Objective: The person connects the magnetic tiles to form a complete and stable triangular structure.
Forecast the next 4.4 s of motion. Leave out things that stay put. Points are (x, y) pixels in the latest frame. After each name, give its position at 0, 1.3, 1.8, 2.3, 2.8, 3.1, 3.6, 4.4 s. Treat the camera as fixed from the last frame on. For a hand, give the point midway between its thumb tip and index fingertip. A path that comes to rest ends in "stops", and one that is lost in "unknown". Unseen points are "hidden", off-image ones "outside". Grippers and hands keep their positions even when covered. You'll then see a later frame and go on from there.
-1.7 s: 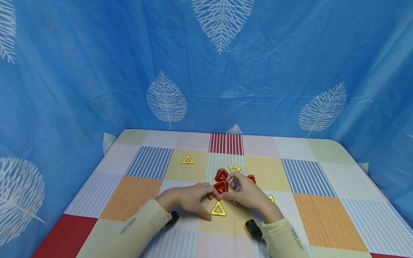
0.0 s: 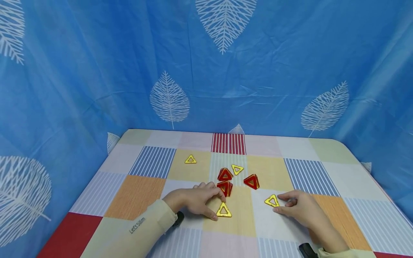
yellow and red triangular magnetic tile: (272, 201) (250, 208) (237, 210) (232, 210) stops
left hand: (223, 212) (224, 212) (225, 212) (225, 213) (225, 212) (225, 211) (222, 210) (192, 160)
right hand: (278, 205) (252, 209) (238, 210) (232, 209) (232, 211) (231, 214) stops

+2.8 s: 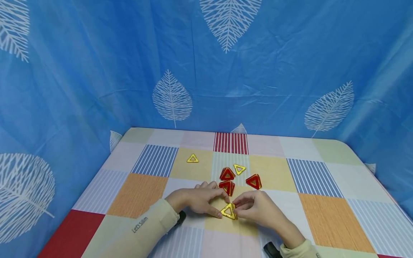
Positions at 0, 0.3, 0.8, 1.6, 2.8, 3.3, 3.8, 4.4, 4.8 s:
yellow and red triangular magnetic tile: (193, 159) (193, 159) (193, 159) (193, 159) (195, 156) (209, 166) (219, 200) (225, 205) (227, 207)
left hand: (227, 212) (227, 212) (225, 210) (194, 159) (197, 157) (212, 169) (220, 202) (226, 207) (229, 209)

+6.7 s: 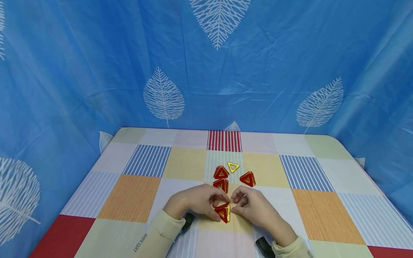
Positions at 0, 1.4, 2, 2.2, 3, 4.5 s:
yellow and red triangular magnetic tile: (233, 167) (233, 167) (233, 166) (233, 166) (242, 157) (228, 212)
right hand: (234, 206) (242, 164) (238, 167) (238, 168) (246, 157) (230, 213)

